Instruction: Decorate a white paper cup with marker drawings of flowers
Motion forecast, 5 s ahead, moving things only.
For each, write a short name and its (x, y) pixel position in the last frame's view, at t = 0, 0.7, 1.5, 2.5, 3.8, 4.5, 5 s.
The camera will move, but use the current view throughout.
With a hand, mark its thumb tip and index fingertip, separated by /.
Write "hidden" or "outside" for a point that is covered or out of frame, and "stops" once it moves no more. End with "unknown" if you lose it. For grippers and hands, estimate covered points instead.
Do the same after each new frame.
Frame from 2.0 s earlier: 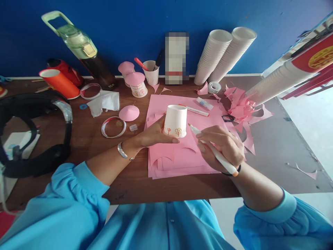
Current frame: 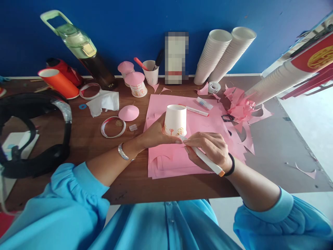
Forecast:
white marker with orange end: (204, 158) (208, 127) (221, 142) (205, 154) (208, 157) (205, 155) (209, 157)
left hand: (184, 143)/(180, 115) (178, 142)/(184, 117) (179, 136)/(181, 114) (181, 140)/(182, 123) (182, 140)/(183, 122) (183, 140)/(185, 120) (183, 143)/(185, 123)
right hand: (187, 143)/(185, 146) (182, 143)/(197, 113) (204, 144)/(199, 121) (190, 143)/(189, 145) (192, 143)/(191, 147) (190, 143)/(186, 144) (193, 146)/(188, 147)

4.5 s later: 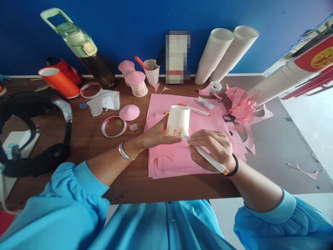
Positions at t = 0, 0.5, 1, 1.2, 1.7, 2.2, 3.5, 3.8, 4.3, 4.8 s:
white marker with orange end: (206, 156) (211, 158) (205, 125) (206, 124) (202, 127) (215, 148) (212, 154) (209, 153) (209, 154) (220, 149)
left hand: (184, 140)/(185, 120) (184, 143)/(186, 123) (177, 141)/(187, 121) (175, 145)/(189, 124) (186, 145)/(188, 119) (176, 136)/(183, 119) (177, 136)/(183, 117) (179, 138)/(183, 118) (180, 140)/(184, 121) (178, 138)/(183, 119)
right hand: (191, 143)/(187, 145) (194, 146)/(189, 147) (182, 143)/(193, 114) (183, 143)/(195, 113) (182, 139)/(189, 115) (198, 141)/(197, 140) (196, 143)/(195, 146) (194, 142)/(193, 146) (193, 142)/(191, 145) (204, 139)/(198, 140)

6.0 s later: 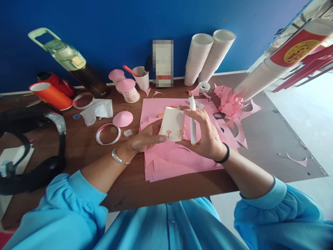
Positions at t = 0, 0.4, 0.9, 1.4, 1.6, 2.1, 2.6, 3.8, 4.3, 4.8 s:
white paper cup with flower drawings: (173, 124) (173, 125) (169, 126) (169, 126) (169, 126) (166, 121) stops
white marker with orange end: (193, 121) (192, 122) (190, 121) (187, 122) (187, 122) (213, 144) (201, 150) (197, 149) (197, 150) (199, 153)
left hand: (167, 139)/(178, 125) (168, 142)/(178, 125) (169, 146)/(178, 122) (172, 147)/(177, 118) (171, 146)/(177, 119) (170, 139)/(172, 117) (171, 141)/(174, 118) (172, 142)/(174, 117) (172, 141)/(174, 122) (173, 141)/(174, 122)
right hand: (174, 141)/(182, 111) (174, 142)/(181, 113) (176, 138)/(178, 114) (176, 136)/(176, 115) (176, 136)/(175, 114) (197, 141)/(186, 129) (186, 143)/(177, 141) (183, 140)/(178, 141) (182, 141)/(178, 144) (184, 144)/(179, 145)

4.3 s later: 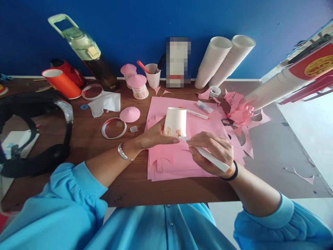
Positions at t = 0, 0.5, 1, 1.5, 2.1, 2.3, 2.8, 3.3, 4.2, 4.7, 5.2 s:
white paper cup with flower drawings: (175, 123) (175, 123) (176, 124) (177, 124) (176, 122) (177, 123) (183, 125) (184, 125) (175, 120) stops
white marker with orange end: (207, 155) (209, 158) (207, 157) (207, 157) (223, 143) (211, 127) (202, 126) (202, 125) (207, 151) stops
left hand: (180, 143)/(182, 123) (180, 143)/(182, 123) (183, 144)/(183, 122) (183, 145)/(183, 123) (178, 141)/(182, 117) (175, 142)/(185, 118) (180, 149)/(188, 118) (181, 144)/(190, 124) (177, 137)/(181, 121) stops
right hand: (191, 144)/(187, 146) (193, 146)/(189, 148) (191, 146)/(187, 147) (191, 146)/(187, 148) (205, 139)/(202, 129) (187, 141)/(203, 115) (185, 138)/(194, 117) (182, 141)/(194, 114) (194, 144)/(193, 144) stops

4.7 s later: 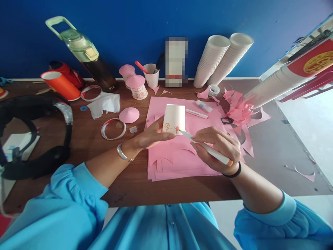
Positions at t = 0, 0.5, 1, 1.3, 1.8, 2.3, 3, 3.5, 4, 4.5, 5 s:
white paper cup with flower drawings: (174, 119) (174, 120) (175, 120) (175, 120) (176, 122) (175, 121) (177, 123) (179, 127) (180, 126) (174, 119) (174, 120)
white marker with orange end: (207, 149) (206, 151) (209, 152) (207, 152) (206, 152) (207, 152) (209, 122) (201, 124) (203, 122) (213, 149) (207, 147)
left hand: (176, 137)/(181, 120) (176, 137)/(181, 121) (176, 137)/(181, 121) (177, 138)/(181, 120) (178, 140)/(182, 121) (178, 139)/(181, 120) (173, 141)/(185, 124) (182, 148)/(186, 117) (180, 146)/(187, 121) (176, 136)/(180, 115) (178, 138)/(181, 117)
right hand: (193, 142)/(192, 141) (193, 143)/(192, 143) (195, 144)/(192, 144) (193, 145)/(190, 145) (193, 144)/(190, 145) (193, 145)/(190, 146) (182, 146)/(198, 114) (180, 144)/(188, 121) (181, 141)/(192, 116) (195, 145)/(192, 142) (192, 143)/(189, 141)

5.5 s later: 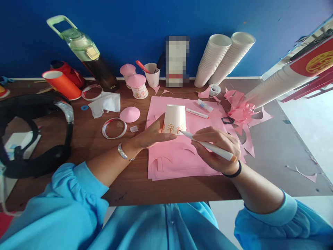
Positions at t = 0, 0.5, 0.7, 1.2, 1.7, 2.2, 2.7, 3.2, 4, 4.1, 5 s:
white paper cup with flower drawings: (175, 120) (175, 120) (175, 120) (175, 120) (176, 121) (175, 121) (177, 120) (181, 125) (176, 119) stops
white marker with orange end: (209, 145) (207, 147) (208, 147) (208, 148) (207, 148) (212, 150) (217, 127) (204, 124) (220, 145) (216, 147) (211, 146)
left hand: (178, 137)/(182, 116) (179, 137)/(181, 115) (179, 137)/(181, 116) (179, 139)/(181, 117) (178, 141)/(180, 118) (179, 139)/(181, 117) (174, 136)/(181, 115) (176, 139)/(187, 121) (176, 136)/(184, 119) (176, 136)/(184, 120) (175, 137)/(180, 119)
right hand: (194, 142)/(191, 138) (192, 143)/(192, 142) (193, 143)/(192, 143) (193, 143)/(192, 143) (193, 143)/(191, 143) (196, 144)/(193, 144) (205, 127)/(202, 117) (182, 143)/(195, 118) (201, 141)/(197, 138) (197, 142)/(195, 142) (194, 141)/(195, 141)

